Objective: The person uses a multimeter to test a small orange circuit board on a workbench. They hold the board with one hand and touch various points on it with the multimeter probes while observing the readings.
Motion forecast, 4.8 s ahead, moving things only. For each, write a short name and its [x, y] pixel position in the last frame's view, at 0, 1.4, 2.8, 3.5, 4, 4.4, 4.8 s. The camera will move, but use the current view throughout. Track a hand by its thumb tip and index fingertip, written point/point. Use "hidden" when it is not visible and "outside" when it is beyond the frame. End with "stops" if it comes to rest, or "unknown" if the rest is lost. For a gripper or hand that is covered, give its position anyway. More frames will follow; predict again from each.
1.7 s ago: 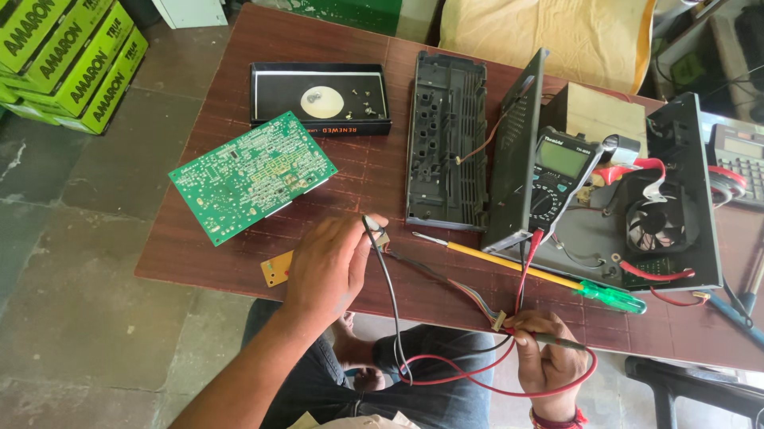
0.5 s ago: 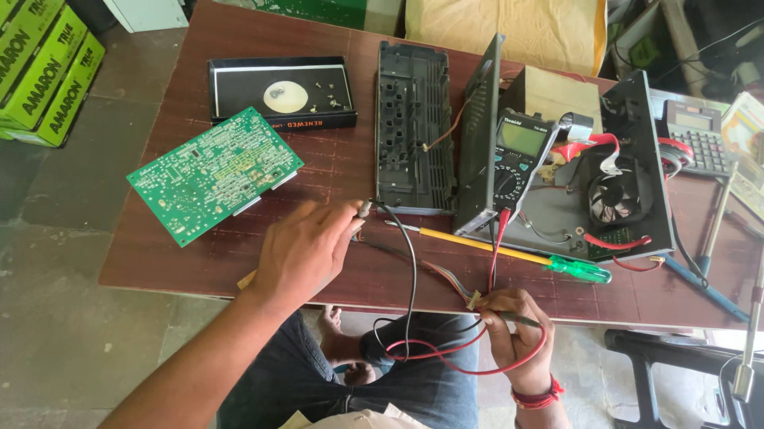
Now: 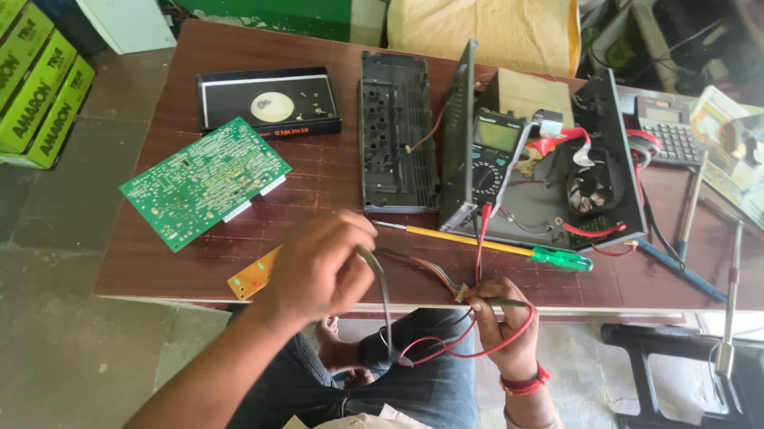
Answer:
black multimeter probe: [363, 253] [496, 117] [320, 213] [324, 201] [323, 199] [286, 223] [284, 234]
left hand: [365, 253]/[368, 243] [478, 129]/[486, 108] [333, 219]/[334, 203] [338, 213]/[336, 204] [335, 212]/[335, 201] [303, 228]/[306, 214] [297, 237]/[302, 221]

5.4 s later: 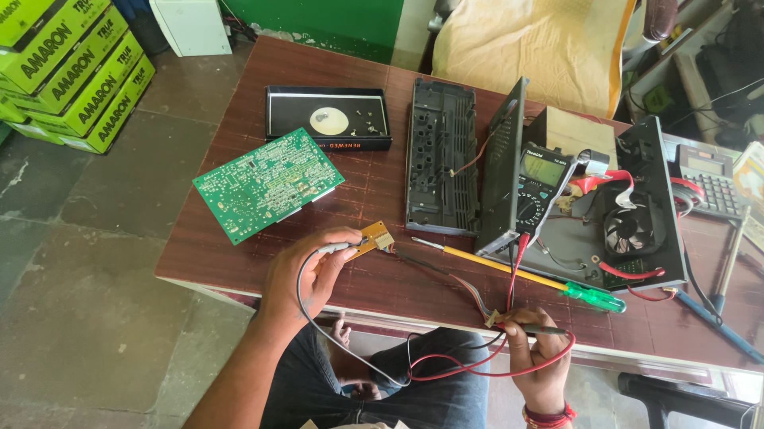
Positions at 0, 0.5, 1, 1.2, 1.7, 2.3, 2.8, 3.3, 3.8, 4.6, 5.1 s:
black multimeter probe: [338, 247] [358, 276] [365, 286] [365, 285] [359, 286] [350, 289] [348, 280] [346, 279] [339, 243] [356, 212] [356, 211]
left hand: [350, 250]/[355, 234] [359, 271]/[369, 256] [364, 275]/[374, 256] [363, 274]/[374, 257] [367, 274]/[369, 257] [364, 276]/[366, 257] [361, 267]/[362, 250] [359, 268]/[360, 253] [352, 248]/[354, 233] [362, 223]/[363, 216] [362, 223]/[365, 215]

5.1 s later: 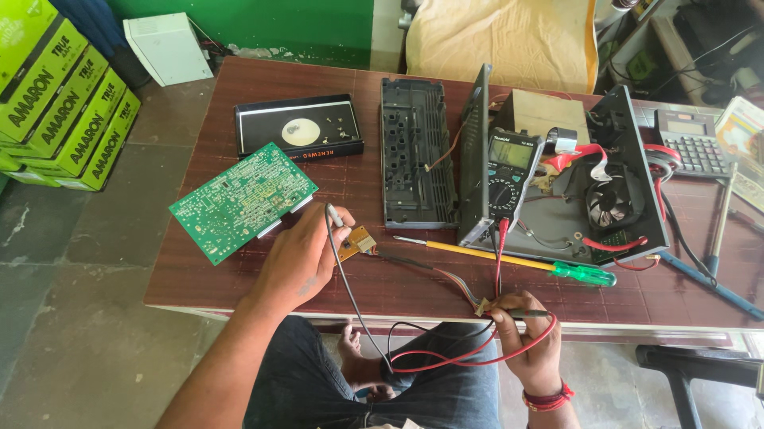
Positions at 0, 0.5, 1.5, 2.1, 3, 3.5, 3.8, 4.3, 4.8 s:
black multimeter probe: [334, 217] [346, 217] [339, 217] [341, 217] [339, 219] [344, 224] [350, 228] [337, 221] [285, 258]
left hand: [342, 228]/[343, 220] [342, 231]/[351, 217] [343, 232]/[348, 217] [347, 231]/[350, 217] [349, 233]/[351, 222] [349, 238]/[354, 224] [351, 241]/[359, 228] [344, 230]/[352, 212] [301, 253]/[300, 239]

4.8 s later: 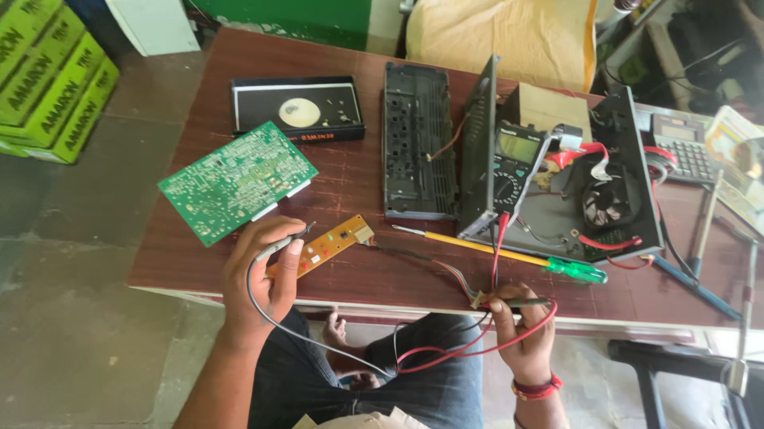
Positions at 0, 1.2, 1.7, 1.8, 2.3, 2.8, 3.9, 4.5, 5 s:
black multimeter probe: [282, 243] [305, 245] [318, 269] [321, 271] [324, 275] [327, 279] [313, 258] [272, 280] [266, 288]
red multimeter probe: [517, 303] [518, 296] [523, 308] [526, 307] [532, 307] [529, 314] [525, 301] stops
small orange circuit board with cable: [320, 249] [320, 249] [320, 249] [320, 249] [320, 249] [320, 249] [337, 225] [316, 240] [312, 242]
left hand: [298, 238]/[298, 223] [317, 245]/[317, 229] [330, 267]/[334, 242] [330, 268]/[337, 241] [325, 275]/[342, 244] [326, 304]/[347, 249] [328, 251]/[330, 220] [289, 268]/[288, 251] [286, 274]/[287, 257]
right hand: [496, 297]/[496, 297] [515, 292]/[498, 292] [517, 305]/[513, 299] [520, 307]/[516, 299] [523, 306]/[522, 302] [518, 307]/[517, 307] [514, 294]/[510, 293] stops

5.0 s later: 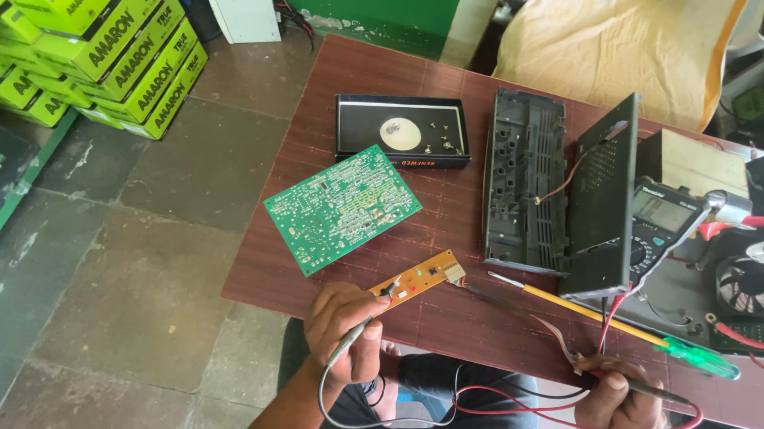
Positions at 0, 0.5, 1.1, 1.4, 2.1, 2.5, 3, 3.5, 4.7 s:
black multimeter probe: [355, 331] [355, 329] [362, 316] [370, 309] [370, 309] [368, 312] [361, 317] [359, 331] [567, 394]
left hand: [376, 318]/[379, 299] [375, 314]/[380, 294] [386, 308]/[387, 299] [390, 301]/[391, 294] [390, 300]/[392, 293] [390, 304]/[391, 295] [382, 305]/[384, 297] [383, 317]/[387, 311] [554, 407]/[542, 385]
right hand: [620, 373]/[614, 367] [621, 371]/[613, 367] [617, 370]/[616, 362] [616, 369]/[606, 364] [612, 374]/[605, 364] [607, 369]/[595, 362] [606, 362]/[589, 366] [606, 363]/[593, 365] [622, 356]/[606, 362]

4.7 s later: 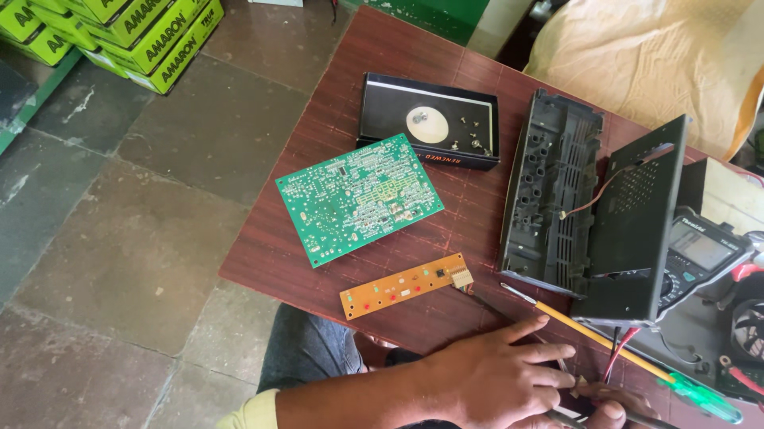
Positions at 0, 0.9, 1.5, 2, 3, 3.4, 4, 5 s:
black multimeter probe: [563, 418] [549, 428] [555, 427] [558, 427] [550, 423] [553, 421] [563, 411] [329, 345]
red multimeter probe: [627, 414] [629, 416] [626, 417] [620, 411] outside [628, 428] [628, 420] [550, 381]
left hand: outside/[537, 404] outside/[543, 412] outside/[529, 412] outside/[531, 412] outside/[531, 415] outside/[543, 410] [550, 428]/[542, 403] [332, 332]/[331, 312]
right hand: [619, 383]/[599, 384] [616, 406]/[597, 395] [624, 400]/[616, 392] [637, 410]/[629, 396] [618, 417]/[612, 400] [620, 411]/[613, 397] [624, 409]/[619, 385] [532, 376]/[550, 342]

